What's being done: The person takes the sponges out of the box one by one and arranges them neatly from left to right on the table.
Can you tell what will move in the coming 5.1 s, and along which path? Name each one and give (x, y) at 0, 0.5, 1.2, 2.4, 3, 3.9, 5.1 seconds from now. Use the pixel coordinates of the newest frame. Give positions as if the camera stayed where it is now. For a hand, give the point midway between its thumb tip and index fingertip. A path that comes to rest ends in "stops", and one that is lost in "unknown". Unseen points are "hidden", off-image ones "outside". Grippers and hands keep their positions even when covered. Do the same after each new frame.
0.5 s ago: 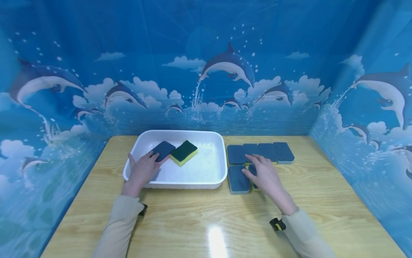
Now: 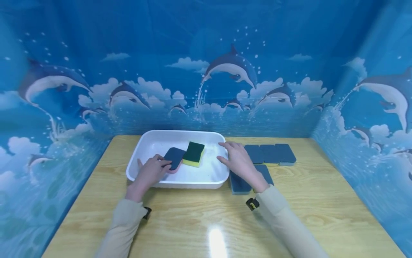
green and yellow sponge: (194, 153) (198, 154) (199, 154) (196, 150) (227, 137) (287, 170) (278, 176)
blue and pink sponge: (174, 159) (181, 165) (183, 166) (180, 167) (180, 167) (180, 167) (187, 167)
left hand: (170, 165) (179, 169) (179, 172) (177, 174) (178, 173) (178, 172) (179, 168)
right hand: (218, 151) (201, 147) (196, 153) (194, 153) (228, 136) (289, 172) (277, 167)

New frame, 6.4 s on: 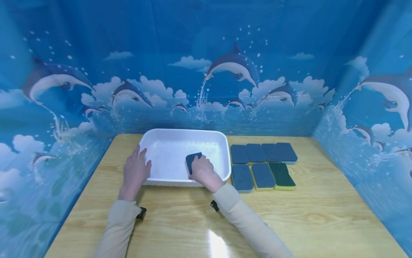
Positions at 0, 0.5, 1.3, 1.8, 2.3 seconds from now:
blue and pink sponge: (194, 163) (194, 155) (296, 149) (306, 173) (300, 173)
right hand: (193, 167) (193, 159) (295, 147) (307, 174) (300, 173)

